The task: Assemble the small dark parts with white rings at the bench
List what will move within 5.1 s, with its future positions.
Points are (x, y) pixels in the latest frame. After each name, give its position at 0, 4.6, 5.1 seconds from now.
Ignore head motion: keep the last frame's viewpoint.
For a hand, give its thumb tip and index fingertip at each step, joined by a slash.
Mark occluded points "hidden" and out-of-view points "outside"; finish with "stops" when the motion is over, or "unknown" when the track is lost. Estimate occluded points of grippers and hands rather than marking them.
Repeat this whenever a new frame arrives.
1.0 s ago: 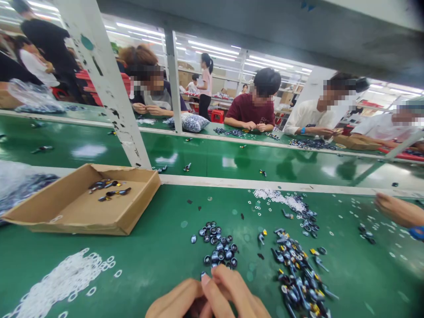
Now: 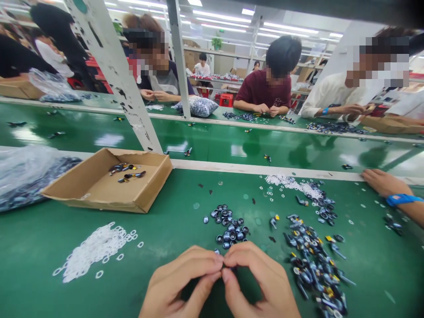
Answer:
dark earbud assembly with yellow tab: (222, 263) (213, 288) (212, 290)
left hand: (216, 270)/(226, 274) (208, 295)/(200, 295) (212, 301)/(201, 299)

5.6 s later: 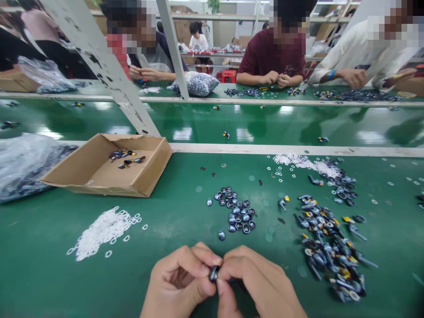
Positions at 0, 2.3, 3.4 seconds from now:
dark earbud assembly with yellow tab: (214, 274) (208, 273) (219, 196)
left hand: (215, 283)/(203, 282) (206, 273)/(206, 266) (217, 187)/(212, 184)
right hand: (230, 273)/(221, 285) (223, 272)/(210, 280) (264, 270)/(255, 266)

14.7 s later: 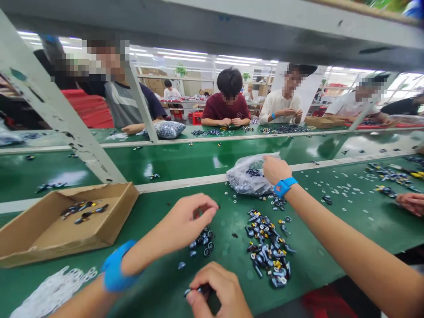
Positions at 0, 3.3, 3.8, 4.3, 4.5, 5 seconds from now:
dark earbud stem with white ring: (195, 291) (167, 168) (155, 169) stops
left hand: (218, 210)/(218, 213) (177, 171)/(175, 169) (175, 266)/(185, 250) unknown

